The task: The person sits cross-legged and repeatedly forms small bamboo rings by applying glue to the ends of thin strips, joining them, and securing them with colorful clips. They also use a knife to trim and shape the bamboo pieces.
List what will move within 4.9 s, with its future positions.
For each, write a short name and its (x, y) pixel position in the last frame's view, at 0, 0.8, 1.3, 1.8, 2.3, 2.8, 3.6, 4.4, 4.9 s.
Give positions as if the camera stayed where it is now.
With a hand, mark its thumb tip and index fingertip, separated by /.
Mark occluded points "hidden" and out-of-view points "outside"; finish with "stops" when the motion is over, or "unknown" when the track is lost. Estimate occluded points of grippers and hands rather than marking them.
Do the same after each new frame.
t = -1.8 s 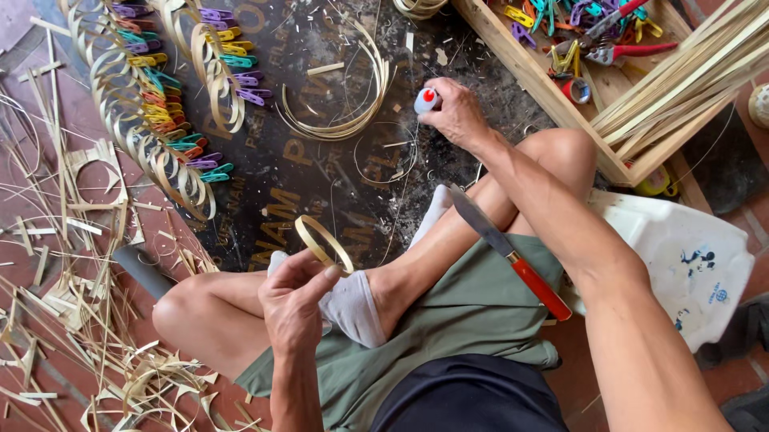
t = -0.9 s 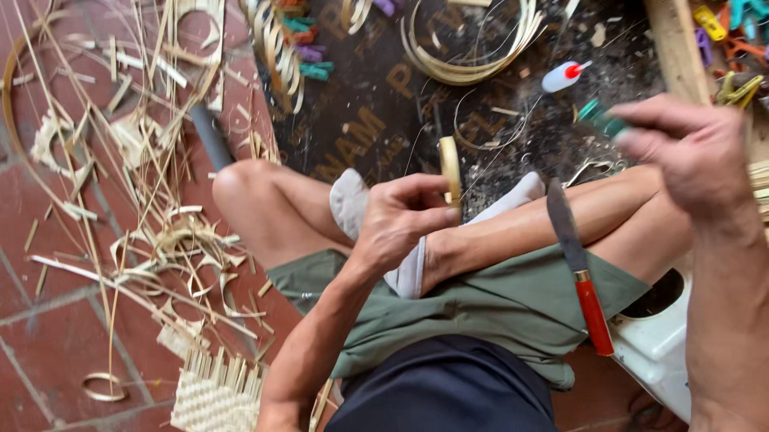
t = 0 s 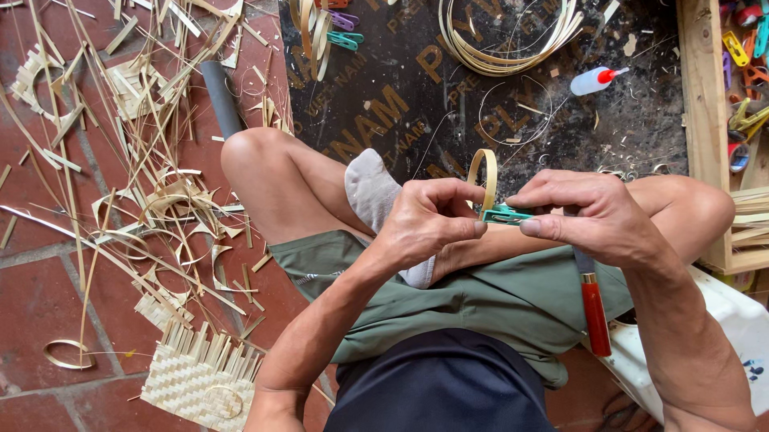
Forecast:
teal plastic clip: (507, 216) (502, 217) (482, 226) (448, 198) (409, 182) (401, 190) (404, 164) (402, 150) (405, 145)
small bamboo ring: (483, 184) (469, 220) (466, 269) (448, 252) (426, 229) (416, 234) (421, 210) (425, 186) (420, 192)
left hand: (483, 225)/(489, 202) (469, 214)/(474, 172) (472, 248)/(483, 222) (446, 245)/(458, 206) (420, 206)/(419, 187) (403, 209)/(403, 193) (408, 181)/(407, 171) (413, 169)/(406, 156) (413, 168)/(406, 157)
right hand: (527, 228)/(513, 205) (529, 212)/(509, 206) (489, 198)/(474, 220) (476, 238)/(474, 239) (444, 203)/(450, 206) (426, 209)/(434, 215) (432, 183)/(442, 194) (427, 176)/(437, 151) (503, 155)/(491, 148)

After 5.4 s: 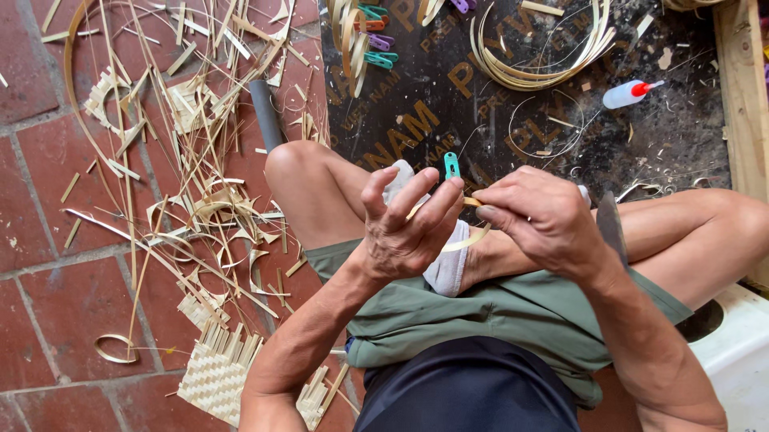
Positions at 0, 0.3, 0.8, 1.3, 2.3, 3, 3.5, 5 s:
teal plastic clip: (452, 167) (453, 164) (454, 169) (458, 190) (462, 190) (480, 45) (462, 25) (468, 13)
small bamboo ring: (452, 223) (459, 221) (458, 230) (466, 240) (480, 242) (452, 61) (436, 36) (438, 28)
left hand: (454, 206)/(461, 195) (449, 198)/(456, 191) (448, 200)/(452, 189) (466, 208)/(459, 194) (480, 229)/(472, 215) (395, 171)/(387, 154) (405, 184)/(395, 166) (400, 171)/(396, 163)
right hand: (480, 212)/(480, 195) (482, 218)/(481, 187) (488, 218)/(479, 203) (516, 197)/(507, 182) (492, 213)/(496, 198) (492, 56)/(493, 60) (471, 35)/(470, 36) (525, 93)/(530, 89)

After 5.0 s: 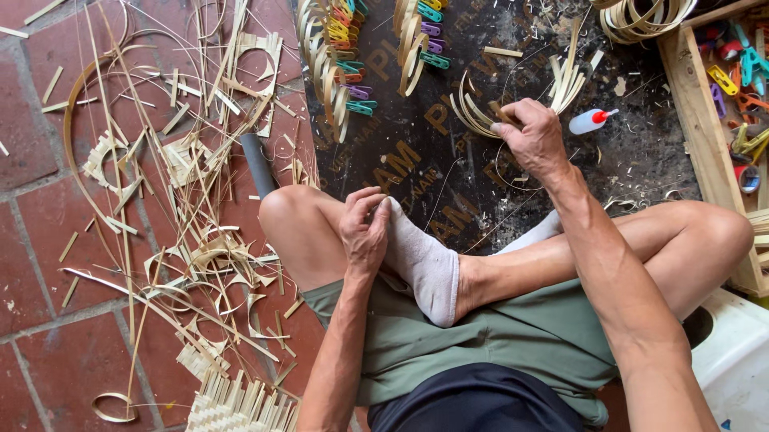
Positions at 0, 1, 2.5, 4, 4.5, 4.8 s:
curved thin bamboo strip: (511, 127) (463, 221) (480, 267) (395, 380) (395, 371) (391, 372)
knife with red handle: (598, 293) (598, 293) (598, 293) (540, 343) (525, 346) (524, 342)
left hand: (387, 202)/(383, 195) (380, 202)/(397, 188) (412, 219)/(419, 206) (457, 316)/(468, 309) (459, 302)/(469, 301) (454, 301)/(469, 289)
right hand: (496, 123)/(501, 119) (568, 194)/(549, 193) (554, 222)/(537, 222) (508, 297)/(494, 276) (485, 296)/(469, 282) (489, 295)/(473, 280)

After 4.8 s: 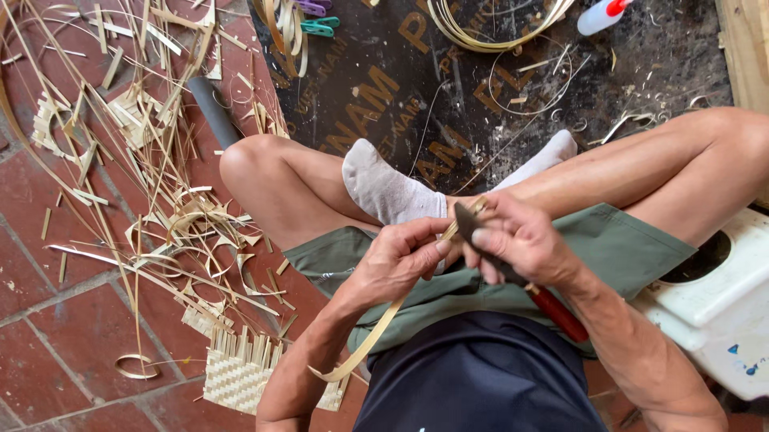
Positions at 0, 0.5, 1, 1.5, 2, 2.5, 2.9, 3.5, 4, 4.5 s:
curved thin bamboo strip: (384, 322) (360, 322) (375, 298) (451, 190) (424, 202) (428, 210) (409, 228) (428, 212) (423, 219) (413, 222)
knife with red handle: (524, 282) (535, 285) (519, 238) (539, 221) (562, 288) (548, 302) (640, 242) (546, 307) (573, 287) (629, 262)
left hand: (447, 244)/(464, 230) (431, 268)/(448, 259) (433, 247)/(449, 236) (435, 196)/(456, 183) (478, 219)/(490, 213) (484, 237)/(490, 230) (460, 264)/(463, 259) (479, 240)/(486, 237) (475, 258)/(476, 253) (464, 275)/(464, 264)
right hand: (486, 234)/(469, 219) (493, 249)/(472, 235) (485, 212)/(492, 155) (498, 172)/(501, 138) (543, 235)/(526, 185) (518, 255)/(506, 227) (674, 146)/(649, 123) (508, 256)/(495, 233) (559, 212)/(539, 196) (666, 179)/(649, 157)

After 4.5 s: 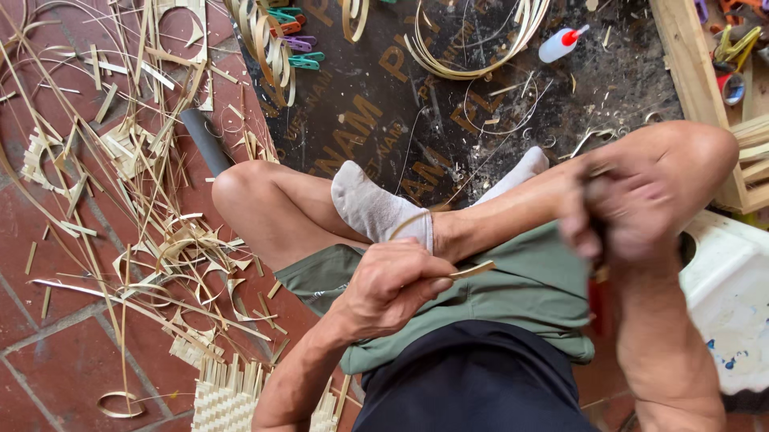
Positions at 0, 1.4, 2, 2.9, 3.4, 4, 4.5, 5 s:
curved thin bamboo strip: (399, 238) (422, 204) (396, 216) (397, 221) (405, 217) (407, 218) (427, 225) (420, 216)
knife with red handle: (598, 264) (575, 241) stops
left hand: (450, 285)/(449, 274) (335, 204)/(337, 187) (375, 236)/(378, 226) (390, 234)/(393, 230) (391, 234)/(392, 229) (413, 249)/(406, 236) (445, 275)/(437, 261) (422, 255)/(414, 241)
right hand: (622, 187)/(605, 169) (495, 143)/(487, 136) (417, 214)/(412, 204) (411, 222)/(399, 200) (418, 208)/(414, 183) (428, 232)/(426, 235) (463, 253)/(461, 258) (428, 252)/(431, 249)

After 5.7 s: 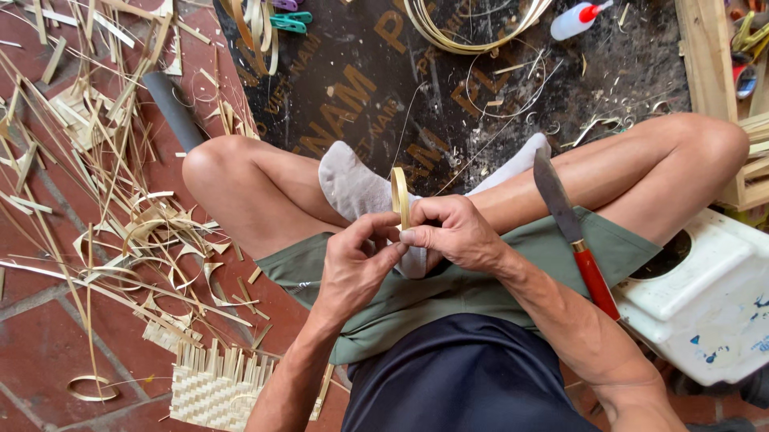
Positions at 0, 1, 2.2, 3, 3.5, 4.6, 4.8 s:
white glue bottle with red cap: (576, 20) (576, 20) (576, 20) (576, 20) (576, 20) (569, 11) (556, 55)
curved thin bamboo strip: (400, 200) (420, 177) (400, 191) (399, 184) (385, 201) (367, 172) (370, 150)
left hand: (402, 245)/(398, 219) (439, 225)/(433, 215) (408, 237)/(401, 219) (408, 224)/(405, 203) (392, 246)/(391, 225) (390, 207)/(379, 180) (396, 186)/(382, 157)
right hand: (406, 236)/(412, 239) (446, 194)/(446, 202) (414, 223)/(416, 229) (414, 216)/(414, 214) (396, 235)/(399, 241) (548, 18)/outside (532, 82)/(568, 47)

